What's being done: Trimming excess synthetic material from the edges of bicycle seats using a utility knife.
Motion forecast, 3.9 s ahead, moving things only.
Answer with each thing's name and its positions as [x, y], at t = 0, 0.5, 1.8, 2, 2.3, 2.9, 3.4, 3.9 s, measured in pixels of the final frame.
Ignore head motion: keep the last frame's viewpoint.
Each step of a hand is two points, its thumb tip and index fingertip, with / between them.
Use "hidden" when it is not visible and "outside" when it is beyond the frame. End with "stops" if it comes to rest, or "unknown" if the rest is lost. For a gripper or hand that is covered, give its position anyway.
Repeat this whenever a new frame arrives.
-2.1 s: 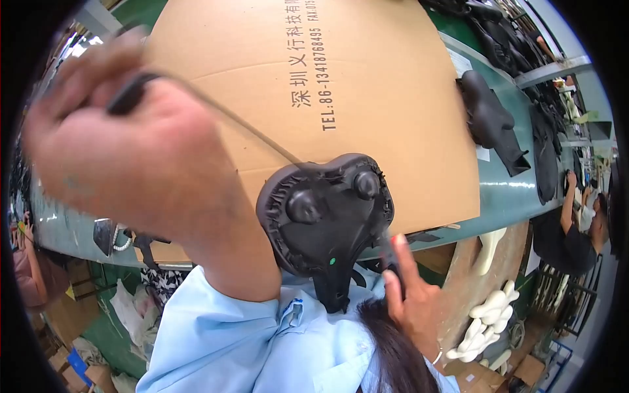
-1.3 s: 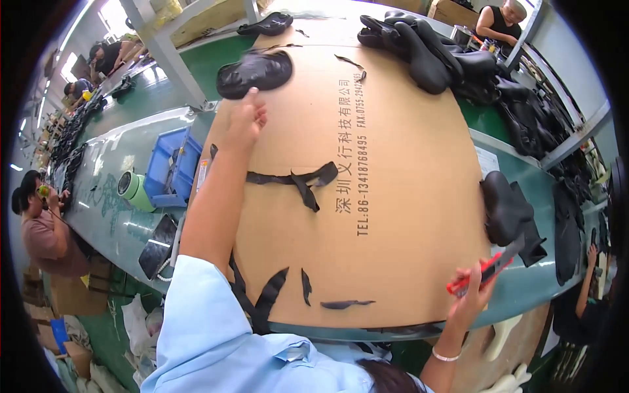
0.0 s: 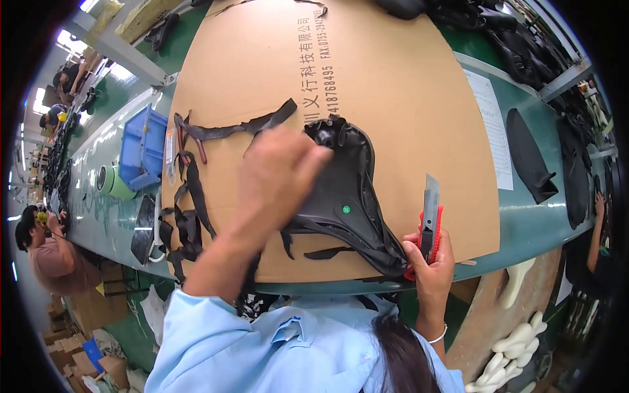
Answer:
red utility knife: [429, 228] [399, 218] [395, 290] [410, 283] [419, 266] [398, 278] [407, 279] [357, 296]
black bicycle seat: [339, 196] [328, 194] [344, 191] [339, 190] [339, 198] [333, 194] [329, 213] [335, 216]
black trim strip: hidden hidden hidden hidden hidden [356, 239] [387, 224] [372, 209]
left hand: [331, 163]/[313, 161] [360, 199]/[352, 200] [317, 191]/[306, 188] [338, 282]/[343, 265] [332, 243]/[341, 228] [342, 225]/[342, 219] [378, 226]/[370, 219] [386, 198]/[377, 196]
right hand: [408, 240]/[420, 226] [404, 233]/[414, 195] [394, 307]/[399, 269] [401, 299]/[424, 267] [410, 283]/[434, 252] [416, 299]/[391, 270] [414, 286]/[420, 252] [361, 303]/[372, 264]

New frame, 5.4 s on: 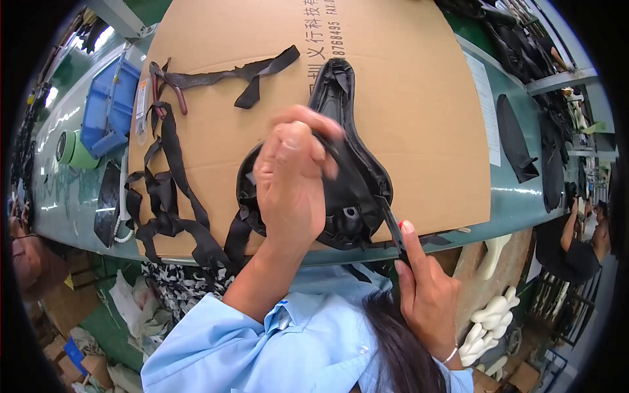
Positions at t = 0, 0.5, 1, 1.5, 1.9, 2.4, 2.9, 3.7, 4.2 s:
red utility knife: [395, 232] [420, 145] [406, 182] [398, 171] [391, 155] [395, 172] [428, 166] [408, 212] [419, 232]
black bicycle seat: [324, 172] [331, 124] [364, 127] [334, 131] [318, 115] [313, 117] [326, 161] [316, 209] [343, 231]
black trim strip: [344, 162] [376, 124] [361, 62] [354, 116] [358, 106] [337, 79] [267, 128] [340, 164] [374, 153]
left hand: [301, 131]/[309, 169] [383, 125]/[370, 101] [389, 24]/[390, 45] [368, 107]/[364, 96] [363, 99]/[344, 96] [347, 48]/[331, 62] [255, 75]/[296, 86] [352, 163]/[349, 156] [388, 144]/[370, 161]
right hand: [405, 264]/[405, 223] [426, 164]/[419, 128] [400, 210]/[424, 169] [396, 195]/[411, 153] [394, 169]/[397, 135] [398, 193]/[400, 149] [435, 185]/[432, 148] [413, 239]/[412, 187] [425, 262]/[429, 215]

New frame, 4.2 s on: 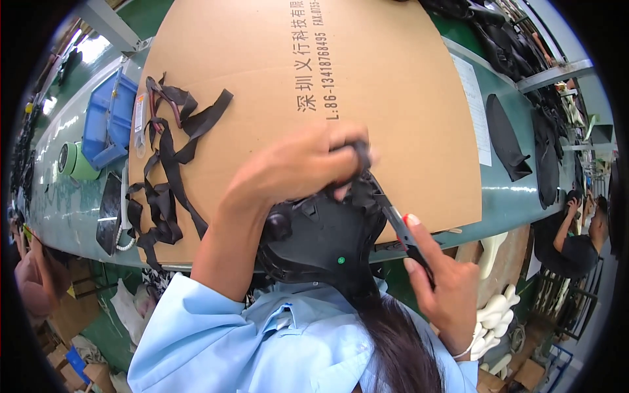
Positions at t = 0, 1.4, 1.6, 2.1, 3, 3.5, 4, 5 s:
red utility knife: [405, 234] [464, 165] [413, 143] [156, 232] [232, 249] [234, 261] [186, 244] hidden
black bicycle seat: [324, 236] [160, 6] [160, 6] hidden hidden hidden hidden hidden
black trim strip: [197, 116] [197, 116] [178, 185] hidden hidden hidden hidden hidden
black trim strip: [360, 157] [264, 164] [280, 215] hidden hidden hidden hidden hidden
bunch of black trim scraps: [162, 201] [162, 201] [163, 217] hidden hidden hidden hidden hidden
red-handled cutting pliers: [158, 107] [158, 107] [158, 107] [158, 107] [261, 218] [263, 251] [201, 219] [217, 57]
left hand: [368, 150]/[352, 167] [231, 63]/[219, 57] [261, 191]/[238, 152] [157, 228]/[174, 214] [239, 264]/[244, 229] [240, 279]/[245, 242] [195, 251]/[206, 227] outside
right hand: [412, 263]/[414, 217] [461, 159]/[468, 142] [411, 145]/[409, 124] [157, 143]/[160, 117] [280, 234]/[279, 217] [285, 258]/[291, 246] [221, 230]/[237, 227] [448, 22]/[458, 31]

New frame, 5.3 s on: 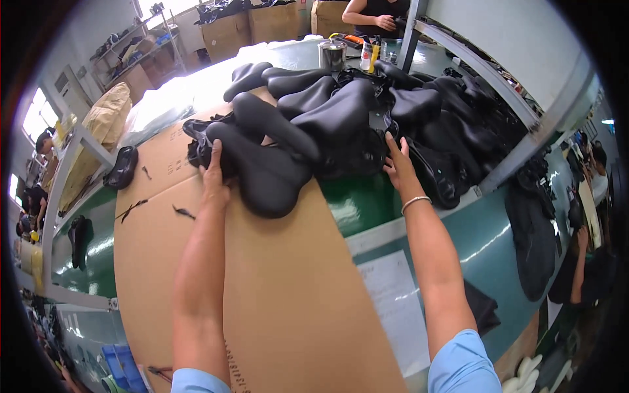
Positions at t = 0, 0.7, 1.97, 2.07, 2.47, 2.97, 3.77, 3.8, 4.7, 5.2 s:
black bicycle seat: [260, 172] [243, 274] hidden hidden hidden hidden hidden hidden hidden hidden
black bicycle seat: [356, 149] [342, 249] [408, 313] hidden hidden hidden hidden hidden hidden hidden
black bicycle seat: [204, 140] [228, 219] [238, 284] hidden hidden hidden hidden hidden hidden hidden
black bicycle seat: hidden [421, 101] [430, 190] [400, 258] [355, 252] [355, 252] [355, 252] [355, 252] [355, 252] hidden
black bicycle seat: hidden hidden [237, 193] [218, 264] [250, 172] hidden hidden hidden hidden hidden
black bicycle seat: hidden hidden [449, 105] [449, 105] [449, 105] [421, 100] [215, 179] [215, 180] [186, 218] hidden
black bicycle seat: hidden hidden [496, 145] [496, 145] [483, 160] [481, 120] [460, 180] [467, 179] [434, 226] [434, 226]
black bicycle seat: hidden [377, 78] [377, 78] [377, 78] [377, 78] [377, 78] [377, 78] [377, 78] [328, 81] [261, 134]
black bicycle seat: hidden hidden hidden hidden [459, 100] [459, 100] [459, 100] [459, 100] [425, 103] [322, 213]
left hand: [216, 143]/[219, 158] [188, 244]/[199, 243] [192, 194]/[196, 179] [165, 227]/[177, 209] [376, 137]/[361, 129] [403, 134]/[390, 106] [201, 217]/[191, 214] [199, 222]/[189, 218] [334, 115]/[328, 102] [240, 189]/[212, 179]
right hand: [388, 137]/[398, 141] [377, 236]/[356, 231] [467, 222]/[460, 200] [457, 260]/[459, 215] [501, 166]/[499, 166] [507, 130]/[496, 126] [509, 214]/[506, 207] [502, 216]/[498, 210] [437, 126]/[436, 116] [355, 255]/[336, 224]

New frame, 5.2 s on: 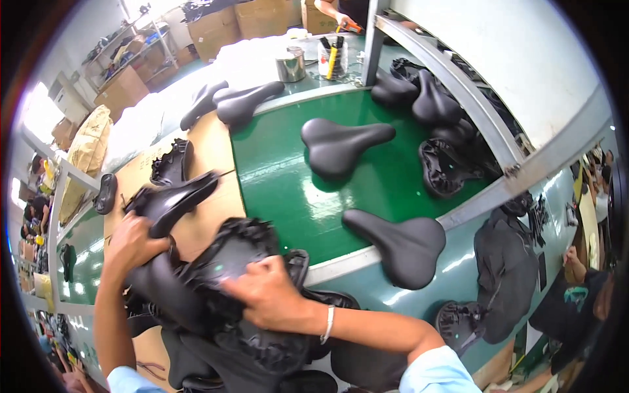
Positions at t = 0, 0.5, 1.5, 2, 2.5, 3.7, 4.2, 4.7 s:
black bicycle seat: [339, 145] [339, 145] [296, 229] [296, 200] [296, 200] [296, 200] hidden hidden
black bicycle seat: [172, 201] [141, 243] hidden hidden hidden hidden hidden hidden
black bicycle seat: [231, 265] [220, 294] hidden hidden hidden hidden hidden hidden
black bicycle seat: [447, 165] [447, 165] [447, 165] [451, 166] [422, 182] [240, 309] hidden hidden
black bicycle seat: hidden hidden hidden [474, 164] [528, 251] hidden hidden hidden
pair of black bicycle seats: [437, 106] [437, 106] [437, 106] [437, 106] [437, 106] [381, 113] [160, 185] [132, 247]
left hand: [166, 247]/[148, 237] [294, 163]/[275, 135] [169, 199]/[167, 196] [404, 188]/[415, 163] [390, 199]/[389, 183] [137, 300]/[130, 291] [136, 388]/[139, 388] outside
right hand: [246, 310]/[223, 288] [450, 129]/[473, 149] [498, 222]/[490, 222] [494, 176]/[485, 168] [528, 295]/[531, 282] [394, 119]/[398, 122] [237, 120]/[230, 116] [181, 241]/[195, 209]

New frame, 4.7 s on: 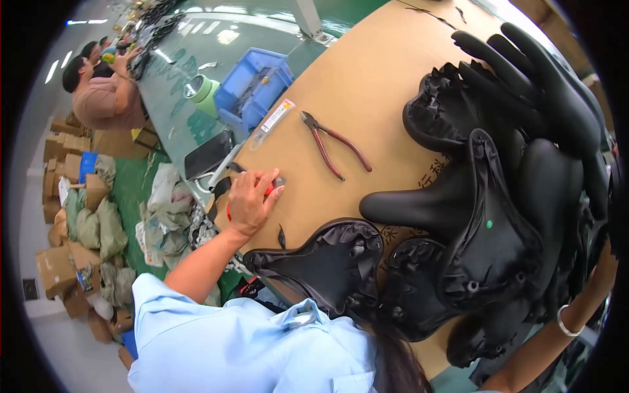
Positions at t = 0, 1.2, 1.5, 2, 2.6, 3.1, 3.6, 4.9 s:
red utility knife: [259, 190] [343, 332] [370, 335] [332, 328] [353, 355] [329, 329] [303, 319] [387, 325]
pair of black bicycle seats: [550, 88] [540, 163] hidden hidden hidden hidden hidden hidden
black bicycle seat: [324, 265] [330, 263] [303, 279] [313, 265] [313, 269] [323, 266] [317, 266] [296, 271]
left hand: [282, 191]/[275, 172] [316, 244]/[325, 228] [286, 308]/[289, 295] [320, 292]/[318, 283] [320, 294]/[321, 286] [345, 299]/[345, 289] [353, 301]/[354, 294] [338, 292]/[328, 273]
right hand: [604, 199]/[610, 198] [324, 328]/[348, 322] [347, 336]/[372, 329] [319, 341]/[320, 330] [342, 374]/[339, 346] [325, 335]/[350, 316] [294, 322]/[321, 307] [360, 331]/[381, 321]

